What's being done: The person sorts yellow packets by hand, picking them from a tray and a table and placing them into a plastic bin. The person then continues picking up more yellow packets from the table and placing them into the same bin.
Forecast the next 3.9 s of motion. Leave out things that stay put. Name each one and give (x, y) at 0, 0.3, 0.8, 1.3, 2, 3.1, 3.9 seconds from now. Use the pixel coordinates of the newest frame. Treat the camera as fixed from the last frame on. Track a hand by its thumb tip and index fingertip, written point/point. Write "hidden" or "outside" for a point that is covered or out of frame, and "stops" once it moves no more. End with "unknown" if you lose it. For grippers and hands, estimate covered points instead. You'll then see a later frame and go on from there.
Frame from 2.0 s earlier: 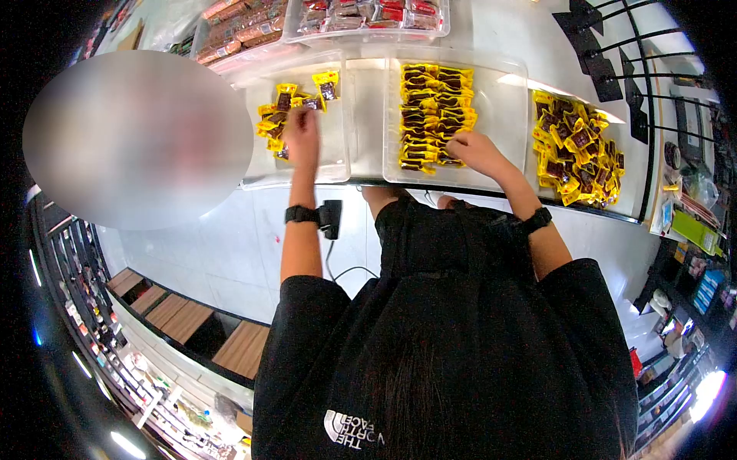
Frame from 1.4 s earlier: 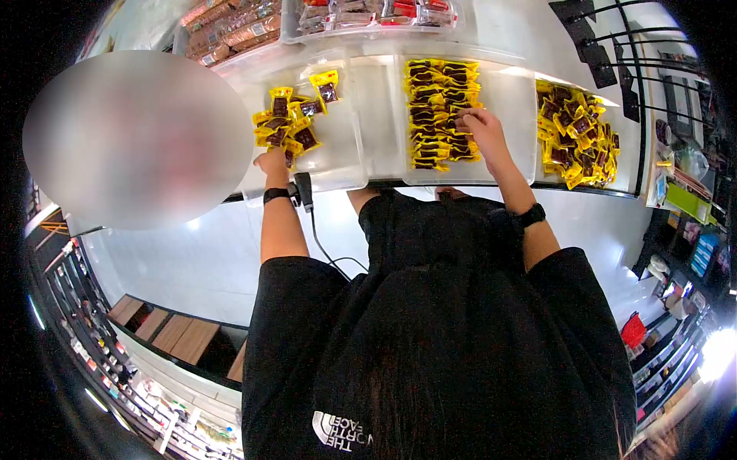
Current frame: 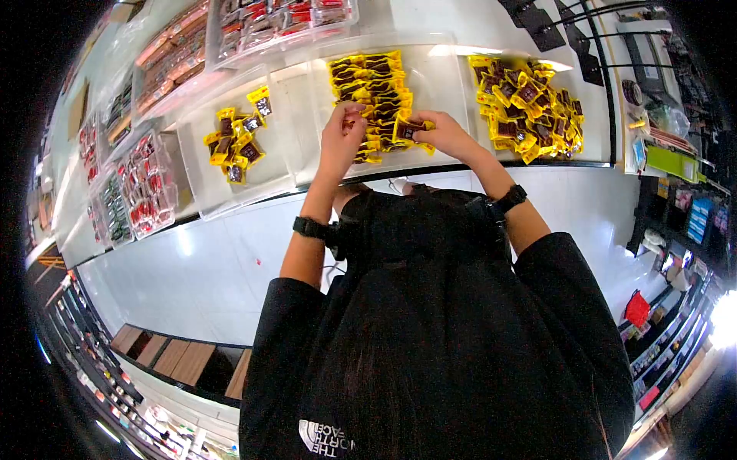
yellow snack packet: (410, 131) (398, 145) (401, 145) (400, 145) (400, 141) (401, 143) (394, 148)
left hand: (364, 115)/(362, 103) (391, 146)/(389, 139) (389, 149)/(390, 143) (387, 147)/(386, 144) (388, 144)/(387, 139) (394, 146)/(398, 136) (287, 104)/(285, 98)
right hand: (416, 135)/(410, 121) (403, 147)/(397, 140) (419, 143)/(415, 139) (409, 151)/(414, 141) (402, 147)/(411, 131) (405, 147)/(420, 137) (392, 103)/(400, 102)

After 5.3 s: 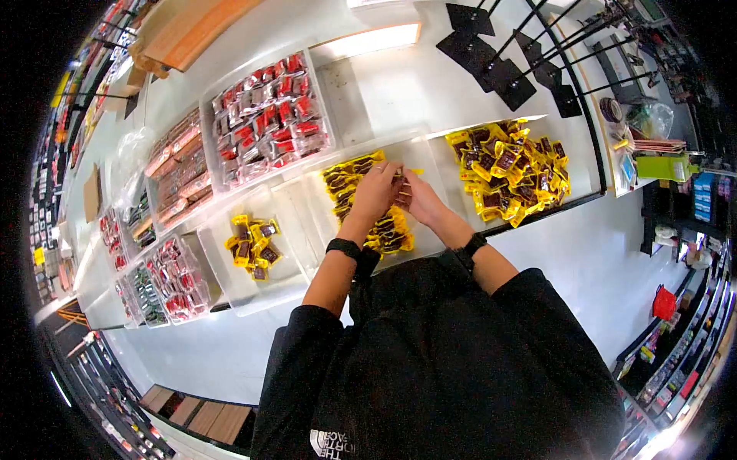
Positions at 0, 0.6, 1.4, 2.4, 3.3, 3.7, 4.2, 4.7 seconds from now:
yellow snack packet: (402, 175) (397, 156) (393, 153) (393, 153) (393, 153) (393, 153) (393, 153) hidden
yellow snack packet: (267, 230) (267, 230) (267, 230) (266, 228) (361, 185) (394, 180) (389, 170) (395, 164)
left hand: (400, 180)/(401, 164) (393, 170)/(385, 159) (389, 168)/(383, 150) (263, 234)/(257, 218) (363, 188)/(355, 181) (390, 182)/(383, 176) (380, 169)/(374, 164) (391, 172)/(389, 162)
right hand: (403, 166)/(396, 173) (391, 145)/(393, 146) (392, 153)/(392, 148) (377, 176)/(375, 173) (380, 186)/(373, 186) (399, 165)/(397, 172) (399, 148)/(394, 160) (400, 156)/(398, 161)

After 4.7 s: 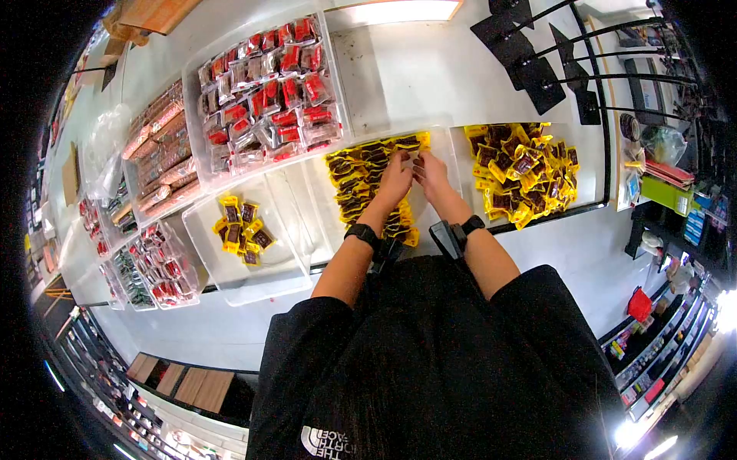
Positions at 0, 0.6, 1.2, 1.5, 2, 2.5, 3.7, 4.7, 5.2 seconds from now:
yellow snack packet: (261, 239) (261, 239) (261, 239) (261, 239) (263, 243) (375, 204) (416, 162) stops
left hand: (407, 163)/(405, 150) (407, 165)/(398, 140) (266, 207)/(267, 198) (252, 234)/(244, 221) (253, 238)/(251, 233) (374, 216)/(381, 203) (404, 162)/(402, 155) (413, 172)/(409, 152) (414, 177)/(407, 155)
right hand: (419, 147)/(415, 151) (417, 149)/(418, 140) (410, 177)/(406, 172) (404, 178)/(400, 173) (417, 188)/(414, 183) (378, 225)/(378, 186) (427, 160)/(419, 161) (417, 157)/(415, 156) (412, 156)/(409, 155)

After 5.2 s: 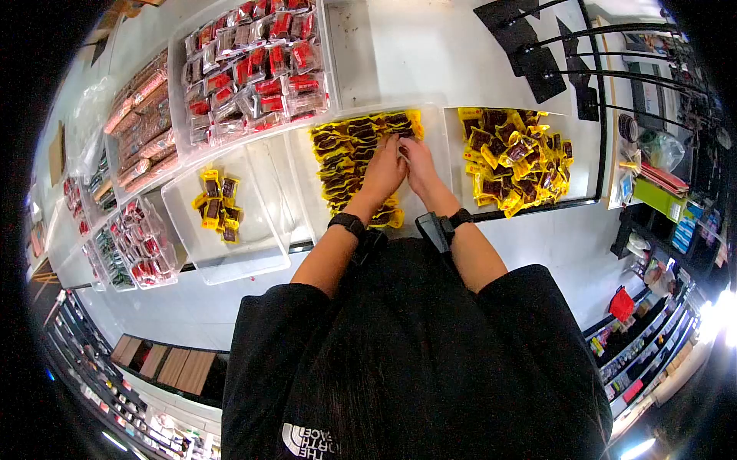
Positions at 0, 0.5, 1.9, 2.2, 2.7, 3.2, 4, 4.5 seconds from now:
yellow snack packet: hidden hidden hidden hidden hidden (213, 216) (224, 191) (411, 162)
left hand: (402, 156)/(396, 133) (399, 150)/(390, 129) (387, 149)/(389, 128) (384, 147)/(385, 125) (374, 148)/(378, 129) (216, 220)/(204, 208) (209, 199)/(205, 195) (396, 170)/(384, 145)
right hand: (402, 135)/(398, 134) (405, 118)/(397, 122) (405, 124)/(396, 127) (406, 121)/(401, 127) (402, 124)/(393, 133) (400, 153)/(398, 153) (365, 186)/(362, 163) (407, 171)/(410, 154)

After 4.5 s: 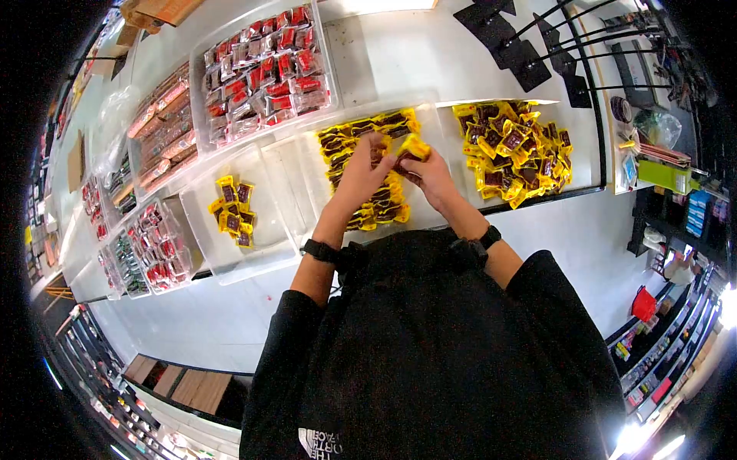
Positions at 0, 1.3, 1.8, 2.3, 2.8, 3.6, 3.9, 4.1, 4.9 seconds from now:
yellow snack packet: (409, 152) (401, 139) (399, 140) (399, 138) (402, 135) (402, 135) (402, 135) (402, 135) hidden
yellow snack packet: hidden hidden hidden hidden hidden hidden hidden (234, 218) (397, 157)
left hand: (393, 154)/(381, 134) (396, 158)/(398, 141) (397, 154)/(394, 146) (394, 151)/(392, 149) (236, 199)/(224, 195) (229, 223)/(222, 223) (241, 212)/(229, 229) (243, 210)/(237, 209) (391, 159)/(383, 150)
right hand: (404, 157)/(406, 143) (401, 132)/(401, 137) (399, 134)/(397, 138) (399, 133)/(397, 139) (405, 151)/(399, 154) (389, 165)/(386, 168) (393, 162)/(392, 163) (398, 160)/(397, 161) (405, 163)/(406, 155)

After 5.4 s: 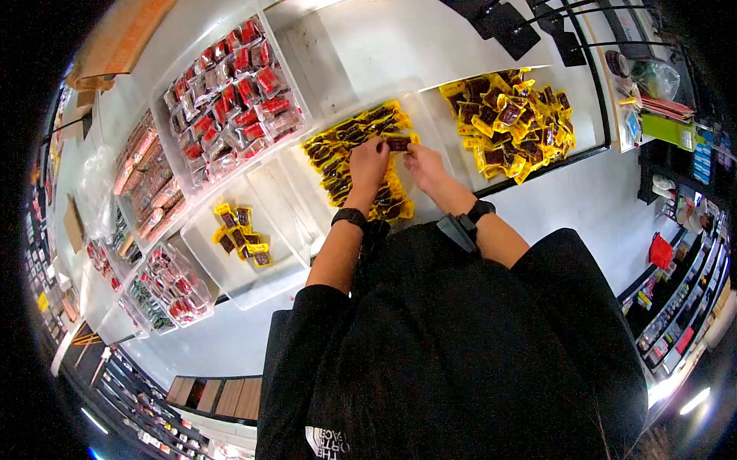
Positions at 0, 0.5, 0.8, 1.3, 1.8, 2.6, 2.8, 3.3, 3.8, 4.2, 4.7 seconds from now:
yellow snack packet: (261, 256) (261, 256) (261, 256) (261, 256) (261, 256) (253, 252) (249, 250) (307, 212) (401, 146) (399, 144) (395, 138)
left hand: (385, 139)/(382, 137) (386, 137)/(380, 139) (381, 137)/(375, 132) (389, 150)/(389, 135) (382, 153)/(383, 146) (264, 245)/(245, 244) (267, 245)/(257, 244) (325, 212)/(306, 187) (393, 154)/(387, 144) (392, 146)/(389, 142) (387, 134)/(384, 121)
right hand: (405, 140)/(404, 142) (406, 129)/(401, 135) (401, 128)/(396, 129) (399, 131)/(395, 131) (395, 141)/(393, 147) (280, 252)/(273, 250) (290, 248)/(285, 245) (325, 212)/(311, 187) (411, 153)/(415, 148) (404, 141)/(402, 141) (397, 139)/(393, 135)

